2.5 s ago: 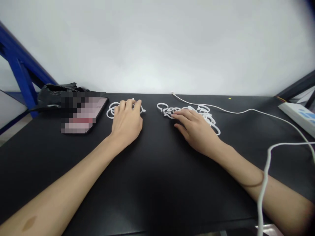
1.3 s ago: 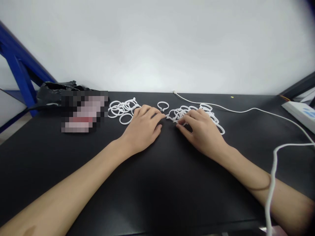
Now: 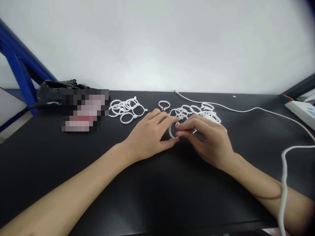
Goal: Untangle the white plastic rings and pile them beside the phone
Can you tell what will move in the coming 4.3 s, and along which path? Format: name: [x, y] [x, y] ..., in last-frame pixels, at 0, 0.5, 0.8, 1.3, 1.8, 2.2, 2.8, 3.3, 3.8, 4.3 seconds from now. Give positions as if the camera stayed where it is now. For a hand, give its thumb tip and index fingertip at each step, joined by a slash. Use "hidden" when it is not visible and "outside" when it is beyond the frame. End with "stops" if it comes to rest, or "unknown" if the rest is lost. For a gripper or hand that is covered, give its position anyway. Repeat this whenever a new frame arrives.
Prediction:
white plastic ring: [174, 130] [166, 121] [140, 107] hidden hidden hidden hidden hidden hidden hidden
white plastic ring: [164, 105] [164, 105] [164, 105] [159, 110] [173, 125] [174, 128] [175, 131] [177, 131] [157, 114] [145, 112]
left hand: [176, 137]/[178, 122] [168, 125]/[168, 113] [140, 110]/[138, 100] [153, 116]/[158, 101] [175, 132]/[178, 115] [176, 132]/[175, 122] [183, 140]/[180, 114] [180, 141]/[181, 121] [159, 118]/[160, 104] [149, 115]/[151, 105]
right hand: [179, 130]/[179, 132] [177, 128]/[178, 114] [169, 121]/[168, 111] [163, 116]/[157, 113] [184, 123]/[175, 126] [178, 129]/[175, 123] [175, 132]/[177, 126] [178, 128]/[182, 134] [178, 125]/[177, 114] [179, 126]/[176, 123]

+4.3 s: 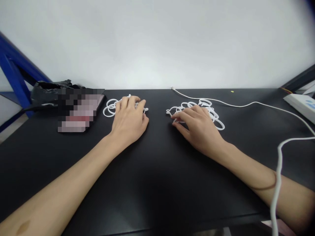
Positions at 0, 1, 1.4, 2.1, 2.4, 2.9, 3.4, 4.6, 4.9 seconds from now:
white plastic ring: [179, 119] [171, 123] [167, 123] [169, 128] [168, 126] [144, 113] [139, 117] stops
white plastic ring: hidden hidden hidden [175, 111] [175, 111] [175, 111] [176, 117] [169, 116] [167, 117]
left hand: [146, 113]/[148, 102] [170, 124]/[168, 127] [173, 128]/[172, 116] [176, 138]/[174, 125] [176, 135]/[174, 125] [147, 118]/[154, 110] [148, 118]/[151, 112] [170, 114]/[168, 107] [174, 122]/[173, 108]
right hand: [175, 122]/[173, 120] [170, 128]/[170, 120] [177, 121]/[175, 122] [172, 128]/[178, 133] [171, 128]/[174, 129] [177, 122]/[172, 115] [176, 122]/[176, 123] [174, 123]/[174, 125] [171, 129]/[174, 130]

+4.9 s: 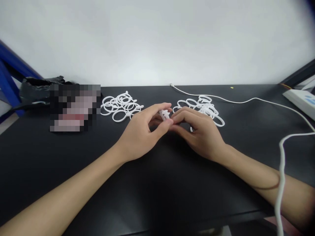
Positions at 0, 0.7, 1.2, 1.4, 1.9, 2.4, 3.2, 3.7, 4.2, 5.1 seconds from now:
white plastic ring: [165, 116] [169, 126] [169, 127] [159, 118] [140, 110] hidden hidden hidden hidden hidden
white plastic ring: hidden hidden [177, 111] [177, 111] [172, 115] [171, 116] [170, 124] [142, 104] [146, 106] [146, 106]
white plastic ring: hidden hidden hidden hidden hidden hidden hidden [176, 120] [175, 117] [169, 124]
left hand: [173, 120]/[172, 105] [173, 134]/[178, 115] [175, 135]/[179, 121] [162, 122]/[168, 106] [144, 115]/[151, 100] [175, 129]/[174, 101] [177, 134]/[173, 115] [145, 108]/[148, 90] [139, 110]/[144, 93] [173, 131]/[173, 116]
right hand: [169, 127]/[172, 128] [172, 122]/[174, 127] [174, 120]/[175, 125] [175, 114]/[176, 105] [176, 120]/[176, 119] [175, 122]/[174, 123] [172, 124]/[178, 130] [177, 112]/[178, 109] [178, 122]/[175, 120] [174, 122]/[171, 122]

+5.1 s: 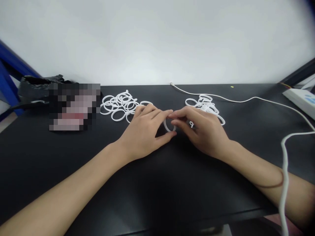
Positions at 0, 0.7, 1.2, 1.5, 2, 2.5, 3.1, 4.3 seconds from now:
white plastic ring: [170, 123] [153, 110] hidden hidden hidden hidden hidden hidden
white plastic ring: hidden hidden hidden hidden [165, 120] [163, 125] [165, 131] [171, 118]
white plastic ring: hidden hidden hidden hidden hidden [160, 118] [165, 121] [162, 125]
white plastic ring: hidden hidden hidden hidden [172, 119] [178, 115] [181, 115] [183, 111]
left hand: [173, 130]/[173, 115] [154, 115]/[158, 95] [150, 116]/[156, 98] [158, 120]/[165, 108] [173, 128]/[172, 109] [164, 125]/[166, 114] [167, 130]/[170, 124] [171, 125]/[175, 105]
right hand: [174, 121]/[172, 121] [179, 110]/[184, 100] [185, 117]/[187, 112] [183, 115]/[181, 113] [179, 117]/[175, 115] [183, 111]/[179, 110] [181, 118]/[174, 112] [174, 128]/[177, 128]

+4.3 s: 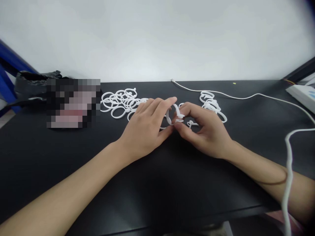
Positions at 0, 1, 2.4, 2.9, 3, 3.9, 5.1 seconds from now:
white plastic ring: [164, 123] [164, 123] [169, 124] [168, 122] [161, 114] hidden hidden
white plastic ring: [185, 108] [185, 108] [185, 108] [185, 108] [185, 108] [172, 122] [159, 115]
left hand: [173, 122]/[177, 102] [174, 123]/[173, 108] [181, 135]/[173, 118] [175, 126]/[173, 116] [165, 116]/[166, 104] [175, 127]/[180, 110] [157, 119]/[168, 107]
right hand: [176, 125]/[179, 125] [174, 123]/[172, 112] [173, 121]/[177, 123] [174, 118]/[173, 116] [174, 116]/[173, 106] [176, 120]/[180, 118] [173, 121]/[182, 115]

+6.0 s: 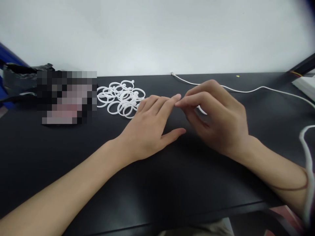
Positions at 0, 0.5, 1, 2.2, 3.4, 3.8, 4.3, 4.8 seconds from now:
white plastic ring: hidden [178, 117] [172, 116] [172, 117] [158, 107] [158, 107] hidden hidden
white plastic ring: hidden hidden hidden hidden [194, 109] [174, 106] [169, 114] [168, 112]
left hand: [181, 127]/[181, 101] [183, 125]/[182, 106] [171, 123]/[184, 99] [176, 120]/[181, 106] [153, 112]/[159, 99] [176, 121]/[171, 97] [178, 118]/[175, 102] [174, 118]/[174, 100]
right hand: [188, 105]/[175, 107] [188, 109]/[179, 114] [180, 114]/[175, 115] [175, 115]/[178, 116] [189, 108]/[181, 99] [184, 108]/[178, 102] [175, 114]/[175, 110] [180, 106]/[183, 101]

